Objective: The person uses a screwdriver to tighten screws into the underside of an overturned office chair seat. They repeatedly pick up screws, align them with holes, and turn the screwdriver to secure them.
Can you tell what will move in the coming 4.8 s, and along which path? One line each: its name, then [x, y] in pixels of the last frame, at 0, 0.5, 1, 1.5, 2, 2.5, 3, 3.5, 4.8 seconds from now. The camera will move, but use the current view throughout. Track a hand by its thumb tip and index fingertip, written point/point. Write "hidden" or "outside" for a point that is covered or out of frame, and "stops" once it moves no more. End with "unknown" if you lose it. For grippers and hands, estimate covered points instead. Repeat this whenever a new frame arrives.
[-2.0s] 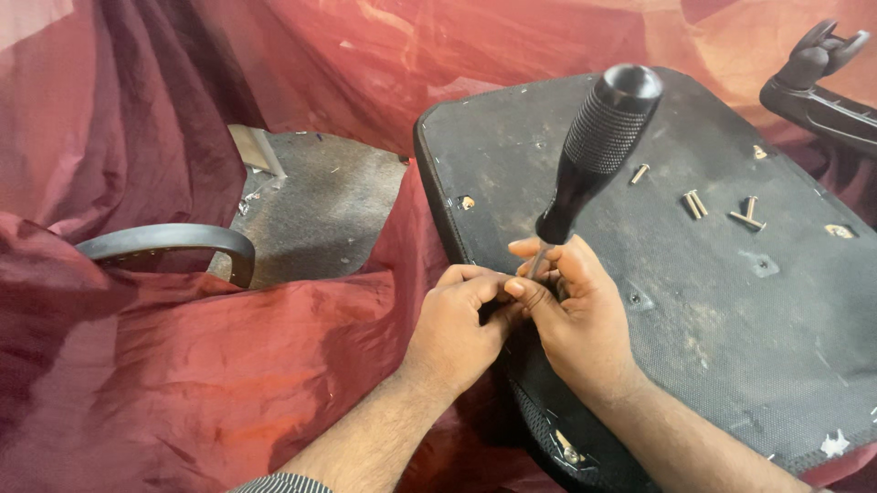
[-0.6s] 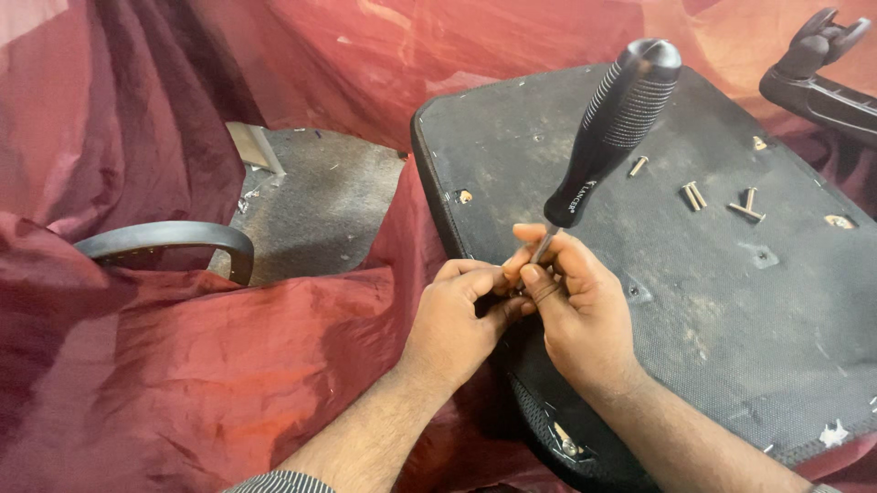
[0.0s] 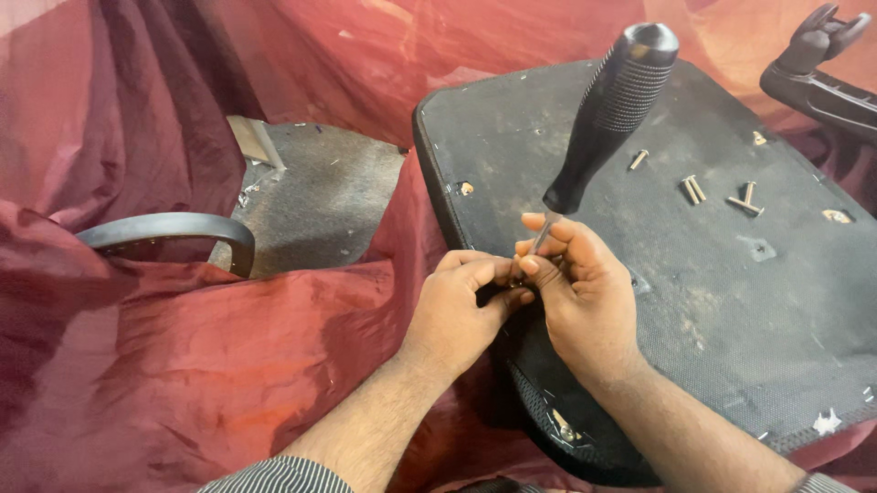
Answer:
black-handled screwdriver: [585, 156] [568, 161] [587, 169] [589, 158] [591, 170] [578, 178] [539, 186] [604, 161] [609, 157]
right hand: [526, 259]/[527, 225] [528, 262]/[518, 232] [517, 264]/[517, 256] [531, 263]/[521, 223] [519, 264]/[519, 264] [519, 266]/[517, 262] [514, 269]/[511, 274] [520, 261]/[516, 253] [521, 261]/[522, 228]

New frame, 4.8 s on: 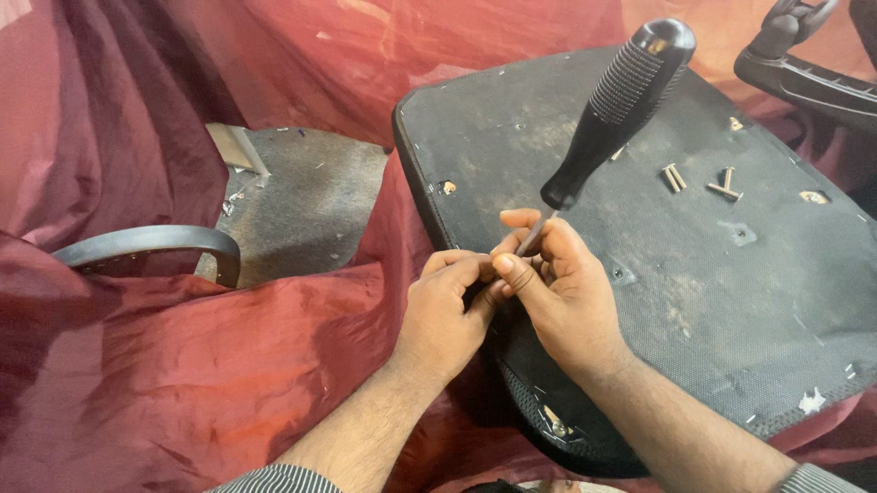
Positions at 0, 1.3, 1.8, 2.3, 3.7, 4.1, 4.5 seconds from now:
black-handled screwdriver: [586, 153] [584, 172] [594, 163] [604, 158] [580, 172] [544, 163] [572, 175]
right hand: [506, 261]/[505, 227] [508, 264]/[509, 258] [509, 262]/[514, 249] [510, 257]/[512, 245] [513, 271]/[511, 242] [512, 268]/[499, 240] [506, 264]/[508, 255]

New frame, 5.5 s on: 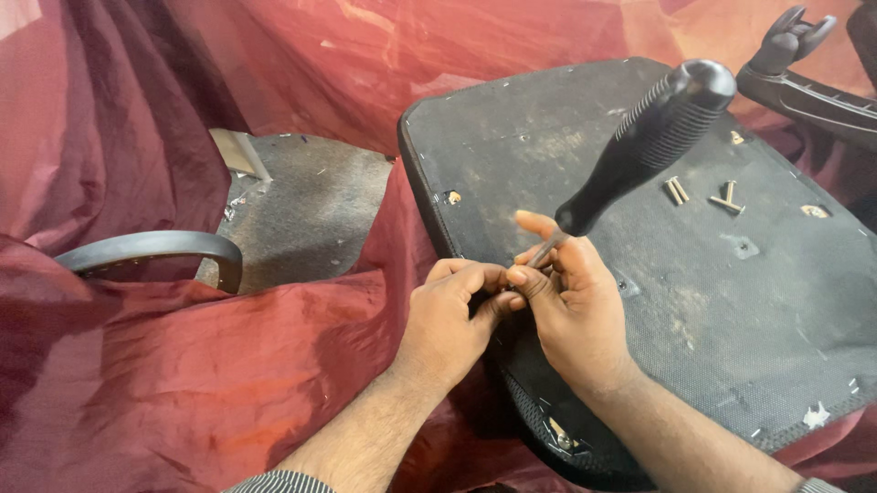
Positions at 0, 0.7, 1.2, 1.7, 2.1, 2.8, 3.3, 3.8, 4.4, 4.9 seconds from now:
black-handled screwdriver: [611, 177] [626, 179] [618, 170] [619, 174] [600, 165] [580, 173] [559, 147] [567, 163] [586, 154] [543, 153]
left hand: [518, 297]/[509, 278] [508, 295]/[511, 277] [516, 298]/[506, 286] [503, 301]/[511, 266] [510, 296]/[502, 278] [494, 294]/[496, 249] [515, 293]/[495, 272] [498, 297]/[503, 269] [511, 293]/[505, 282] [516, 303]/[495, 281]
right hand: [513, 272]/[523, 223] [527, 263]/[521, 233] [513, 269]/[521, 223] [523, 270]/[534, 212] [505, 268]/[516, 218] [502, 266]/[504, 229] [506, 266]/[510, 215] [514, 268]/[509, 234] [507, 266]/[508, 242] [518, 270]/[510, 225]

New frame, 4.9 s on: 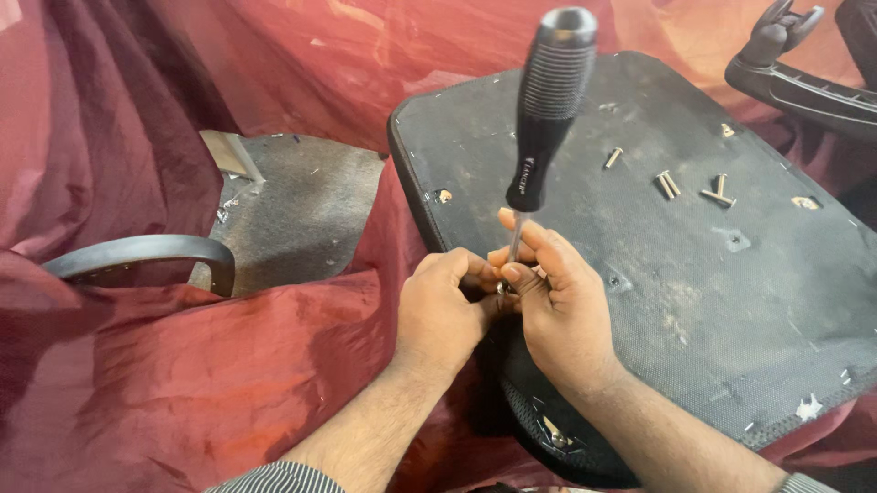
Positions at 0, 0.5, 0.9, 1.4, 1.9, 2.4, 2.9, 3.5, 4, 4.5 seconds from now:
black-handled screwdriver: [536, 151] [512, 146] [568, 150] [557, 161] [622, 178] [584, 155] [589, 167] [589, 162] [601, 166] [615, 179]
left hand: [511, 300]/[489, 279] [510, 294]/[494, 275] [503, 293]/[499, 280] [503, 294]/[494, 274] [491, 287]/[497, 259] [502, 294]/[494, 274] [510, 295]/[499, 277] [499, 295]/[500, 267] [507, 293]/[504, 276] [510, 295]/[501, 278]
right hand: [512, 268]/[504, 222] [508, 266]/[497, 235] [504, 263]/[506, 242] [499, 263]/[502, 251] [509, 258]/[505, 240] [506, 260]/[505, 232] [501, 266]/[513, 272] [516, 264]/[507, 243] [504, 263]/[506, 233] [514, 268]/[507, 262]

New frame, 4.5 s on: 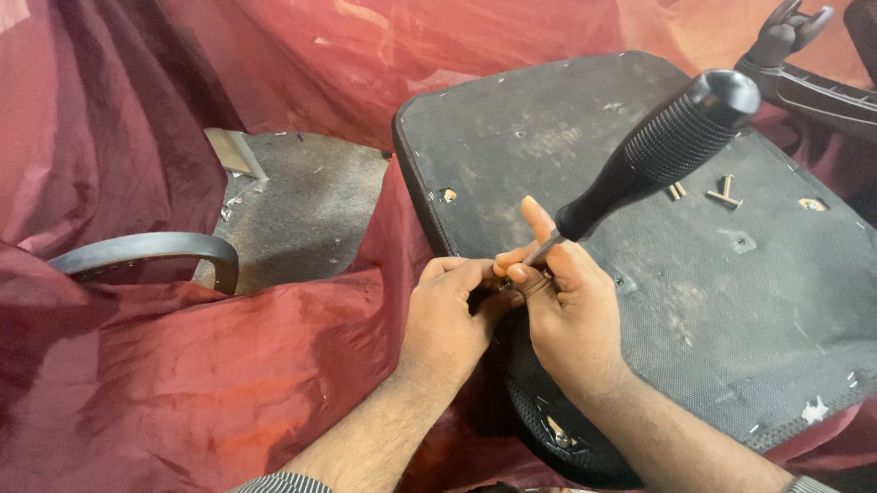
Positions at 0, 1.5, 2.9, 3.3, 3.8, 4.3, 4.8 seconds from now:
black-handled screwdriver: [621, 181] [607, 157] [622, 174] [585, 151] [578, 156] [591, 160] [598, 172]
left hand: [514, 296]/[505, 279] [509, 301]/[508, 277] [503, 291]/[513, 270] [512, 292]/[513, 277] [519, 293]/[506, 281] [506, 296]/[504, 276] [504, 288]/[518, 264]
right hand: [518, 269]/[511, 264] [506, 263]/[518, 218] [508, 266]/[526, 206] [506, 265]/[516, 211] [513, 263]/[513, 248] stops

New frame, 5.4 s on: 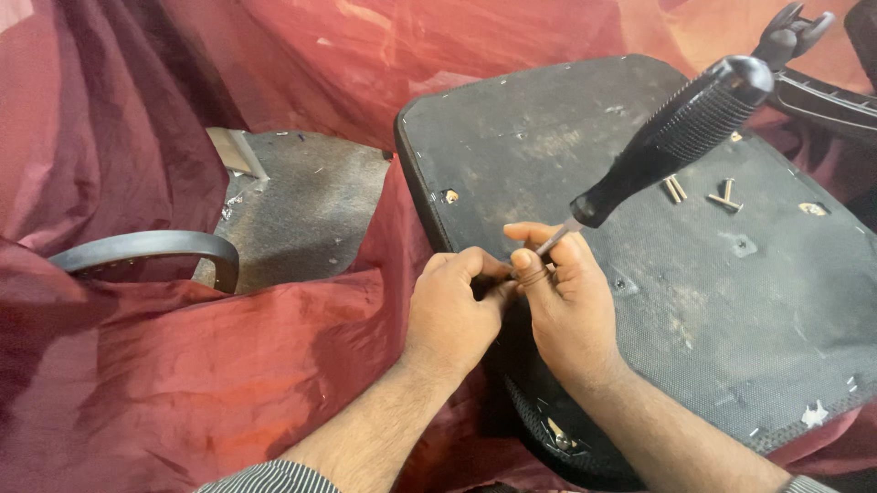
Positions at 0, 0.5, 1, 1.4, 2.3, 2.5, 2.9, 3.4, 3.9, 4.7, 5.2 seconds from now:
black-handled screwdriver: [630, 171] [613, 153] [606, 153] [601, 151] [619, 157] [618, 157] [631, 162] [680, 176] [778, 184] [799, 201] [803, 140]
silver screw: hidden hidden hidden hidden [508, 287] [504, 288] [515, 286] [506, 262] [578, 221] [615, 200] [615, 200]
left hand: [514, 285]/[503, 280] [520, 293]/[525, 270] [518, 292]/[511, 275] [525, 295]/[506, 279] [526, 298]/[498, 279] [518, 306]/[509, 263] [495, 295]/[511, 278] [510, 277]/[494, 256] [574, 227]/[584, 212] [526, 291]/[523, 268] [473, 283]/[391, 265]
right hand: [517, 254]/[513, 233] [521, 253]/[520, 221] [519, 254]/[522, 216] [519, 254]/[517, 221] [517, 258]/[518, 221] [517, 259]/[520, 219] [522, 261]/[525, 221] [556, 261]/[553, 224] [638, 271]/[629, 246] [687, 287]/[674, 264] [800, 208]/[785, 217]

